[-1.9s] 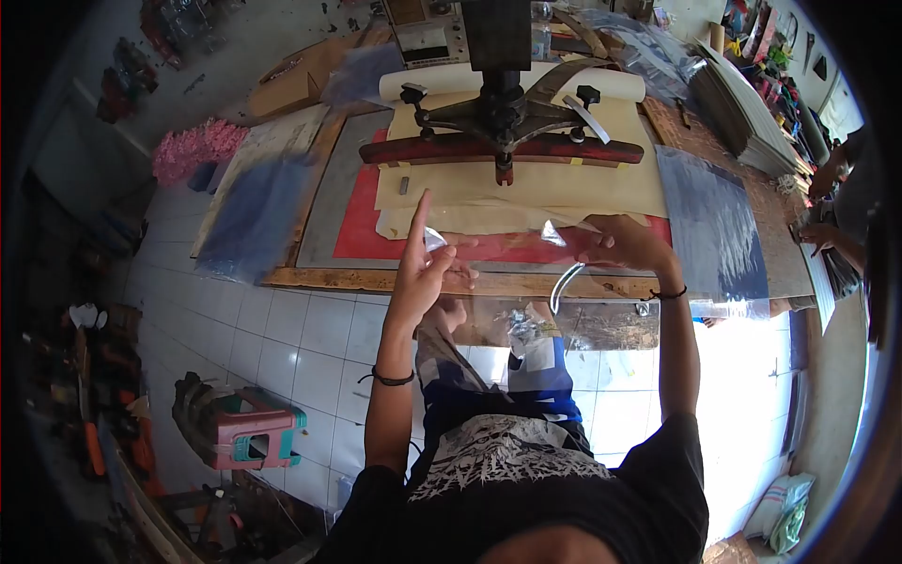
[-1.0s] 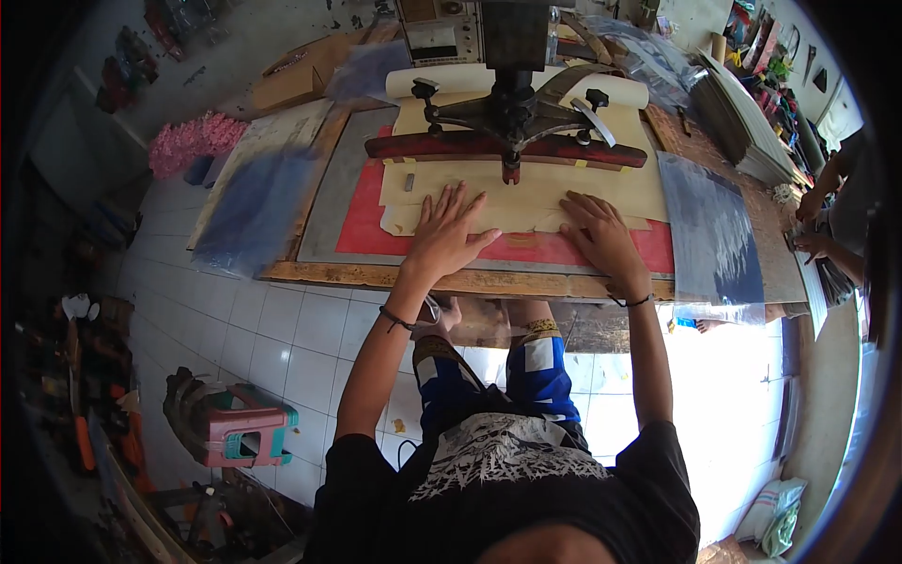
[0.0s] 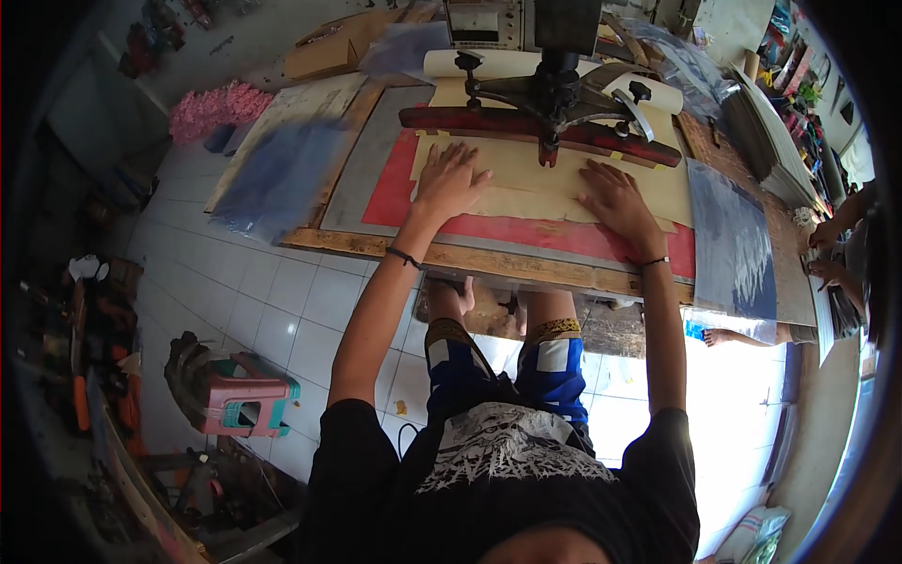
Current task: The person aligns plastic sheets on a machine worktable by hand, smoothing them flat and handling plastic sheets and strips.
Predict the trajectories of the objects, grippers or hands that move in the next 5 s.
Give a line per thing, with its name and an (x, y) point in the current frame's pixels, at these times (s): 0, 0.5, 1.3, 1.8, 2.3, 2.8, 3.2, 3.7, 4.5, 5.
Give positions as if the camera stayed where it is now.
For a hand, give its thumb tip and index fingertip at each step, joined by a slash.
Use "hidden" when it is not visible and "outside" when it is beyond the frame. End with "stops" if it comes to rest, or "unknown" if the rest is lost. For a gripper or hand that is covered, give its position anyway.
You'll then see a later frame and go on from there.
large clear plastic sheet: (527, 226) (533, 213) (538, 218) (543, 215) (540, 213) (533, 211) (532, 206) (535, 203) (531, 202) (525, 197)
left hand: (487, 177)/(471, 148) (489, 179)/(466, 144) (515, 253)/(503, 218) (528, 214)/(513, 178) (506, 196)/(490, 163) (504, 189)/(487, 158) (491, 169)/(467, 139) (493, 168)/(468, 132) (477, 174)/(464, 143) (459, 177)/(452, 153)
right hand: (578, 198)/(582, 173) (583, 197)/(587, 174) (623, 277)/(627, 258) (608, 253)/(613, 234) (602, 222)/(603, 203) (594, 211)/(596, 188) (591, 209)/(594, 192) (592, 200)/(596, 186) (580, 185)/(587, 173) (593, 194)/(597, 183)

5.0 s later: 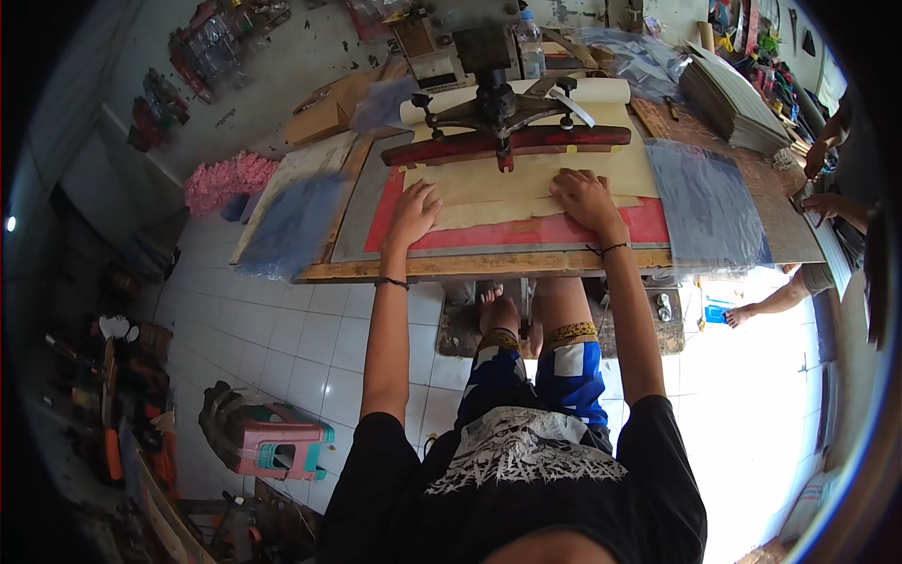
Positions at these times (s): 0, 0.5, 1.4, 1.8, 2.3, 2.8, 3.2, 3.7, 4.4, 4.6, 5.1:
translucent bluish plastic sheet: (708, 203) (708, 203) (708, 203) (708, 203) (708, 203) (708, 203) (708, 203) (707, 195) (722, 89) (675, 47) outside
left hand: (440, 202)/(432, 183) (437, 198)/(431, 182) (419, 206)/(421, 189) (421, 225)/(418, 207) (423, 225)/(421, 210) (410, 220)/(411, 212) (401, 220)/(402, 215) (401, 220)/(401, 215) (513, 224)/(513, 206) (585, 266)/(591, 252) (638, 277)/(646, 257)
right hand: (553, 189)/(558, 180) (556, 188)/(560, 182) (576, 196)/(576, 183) (591, 228)/(593, 224) (589, 228)/(592, 227) (597, 245)/(595, 239) (691, 287)/(697, 245) (720, 214)/(714, 210) (815, 76)/(802, 59) outside outside

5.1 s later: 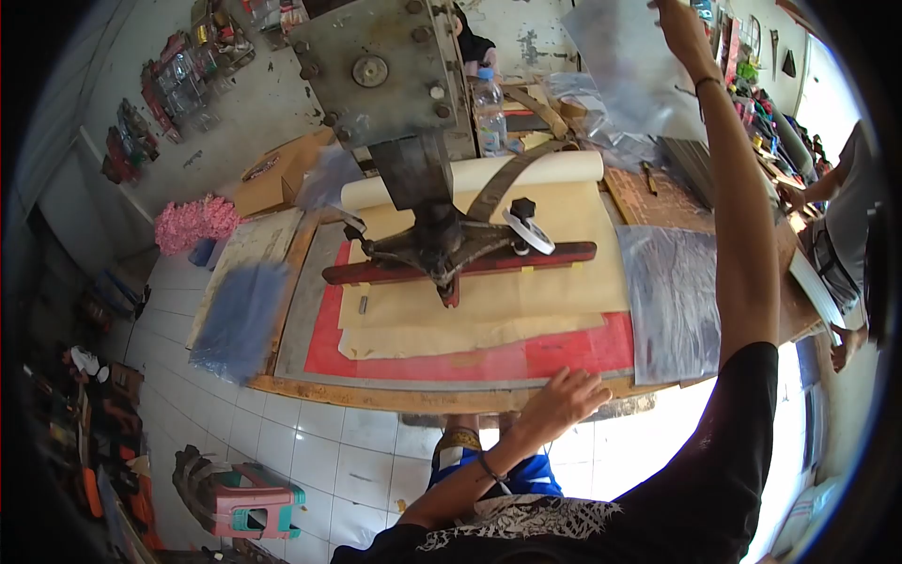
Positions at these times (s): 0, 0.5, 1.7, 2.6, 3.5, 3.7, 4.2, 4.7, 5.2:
translucent bluish plastic sheet: (631, 59) (604, 73) (585, 80) (559, 67) (603, 26) (603, 26) (603, 26) hidden hidden
left hand: (593, 407)/(603, 388) (586, 401)/(602, 388) (588, 405)/(606, 389) (581, 447)/(602, 408) (584, 447)/(595, 403) (580, 435)/(587, 406) (604, 405)/(599, 395) (601, 417)/(597, 404) (383, 375)/(374, 361)
right hand: (659, 5)/outside (632, 19)/(629, 12) (615, 36)/(613, 31) (585, 37)/(584, 31) (670, 209)/(671, 206) (726, 333)/(728, 325) (725, 343)/(729, 333) (712, 381)/(727, 375) (498, 459)/(516, 422)

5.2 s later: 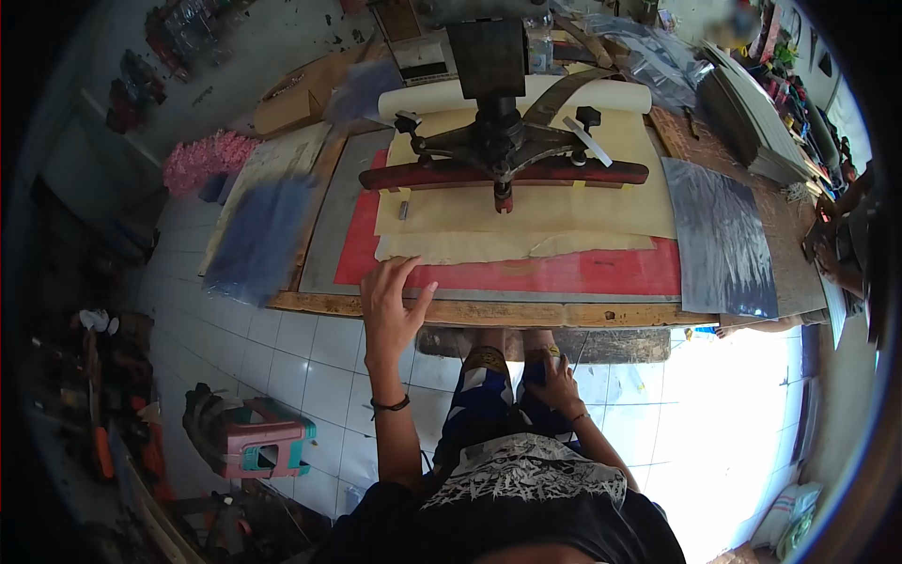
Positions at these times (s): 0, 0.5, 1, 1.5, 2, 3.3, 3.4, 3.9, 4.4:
left hand: (429, 282)/(420, 266) (429, 291)/(417, 268) (423, 259)/(409, 231) (404, 248)/(400, 243) (397, 249)/(392, 255) (399, 247)/(390, 260) (395, 246)/(386, 259) (397, 250)/(387, 261) (397, 254)/(387, 263)
right hand: (527, 389)/(547, 350) (522, 351)/(540, 332) (513, 322)/(526, 303) (518, 319)/(532, 296) (520, 341)/(532, 323) (526, 341)/(536, 327) (526, 333)/(541, 321) (530, 331)/(557, 320) (611, 367)/(598, 372)

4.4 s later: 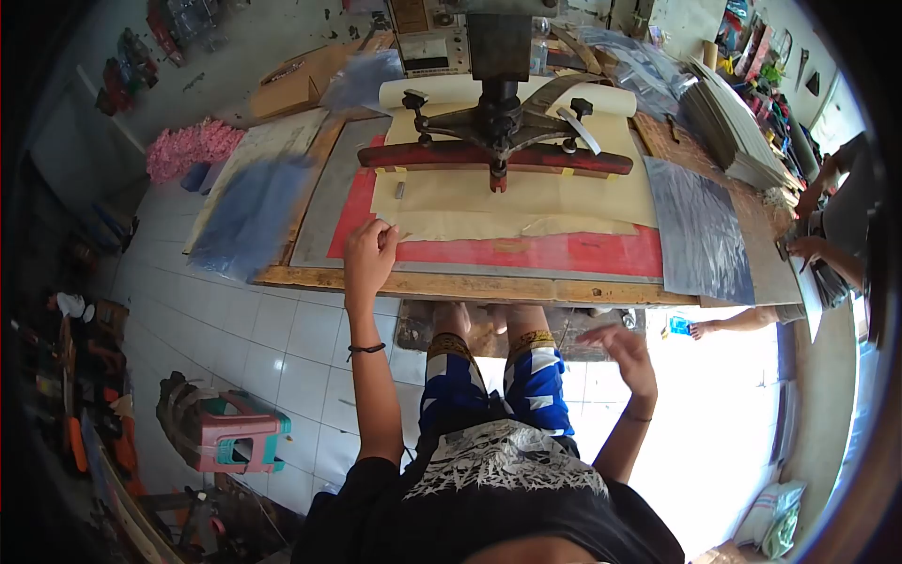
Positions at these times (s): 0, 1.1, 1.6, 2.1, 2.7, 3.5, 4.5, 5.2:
large clear plastic sheet: (498, 230) (494, 284) (498, 266) (498, 259) (523, 263) (494, 267) (488, 259) (495, 244)
left hand: (394, 227)/(383, 236) (449, 244)/(440, 212) (457, 221)/(448, 212) (415, 205)/(420, 209) (546, 223)/(543, 223) (421, 213)/(420, 216) (480, 223)/(470, 191) (452, 204)/(436, 181)
right hand: (602, 337)/(588, 344) (557, 239)/(558, 216) (561, 228)/(565, 201) (581, 214)/(587, 213) (586, 213)/(584, 205) (571, 203)/(570, 209) (487, 230)/(496, 195) (560, 231)/(566, 204)

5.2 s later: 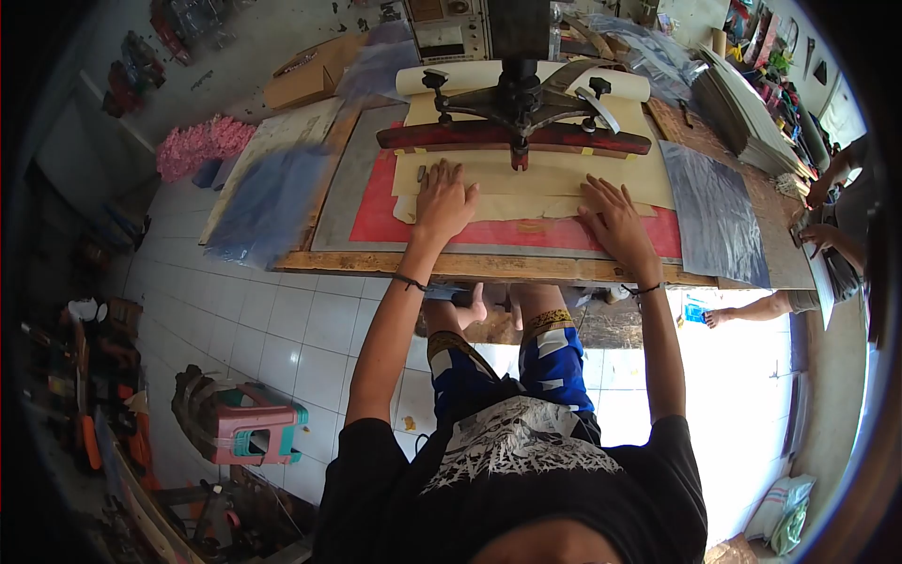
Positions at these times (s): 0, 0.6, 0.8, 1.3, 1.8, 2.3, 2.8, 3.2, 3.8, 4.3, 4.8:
left hand: (474, 185)/(457, 164) (470, 178)/(447, 155) (464, 177)/(440, 154) (463, 181)/(438, 155) (445, 186)/(439, 164) (429, 193)/(430, 173) (426, 196)/(428, 175) (414, 226)/(412, 201) (409, 214)/(406, 209) (408, 223)/(408, 214) (408, 224)/(407, 216)
right hand: (582, 210)/(587, 183) (570, 188)/(575, 170) (573, 189)/(577, 174) (575, 190)/(576, 176) (574, 189)/(575, 176) (578, 191)/(576, 177) (580, 189)/(578, 175) (624, 229)/(621, 220) (625, 223)/(624, 225) (620, 231)/(620, 229) (622, 230)/(621, 227)

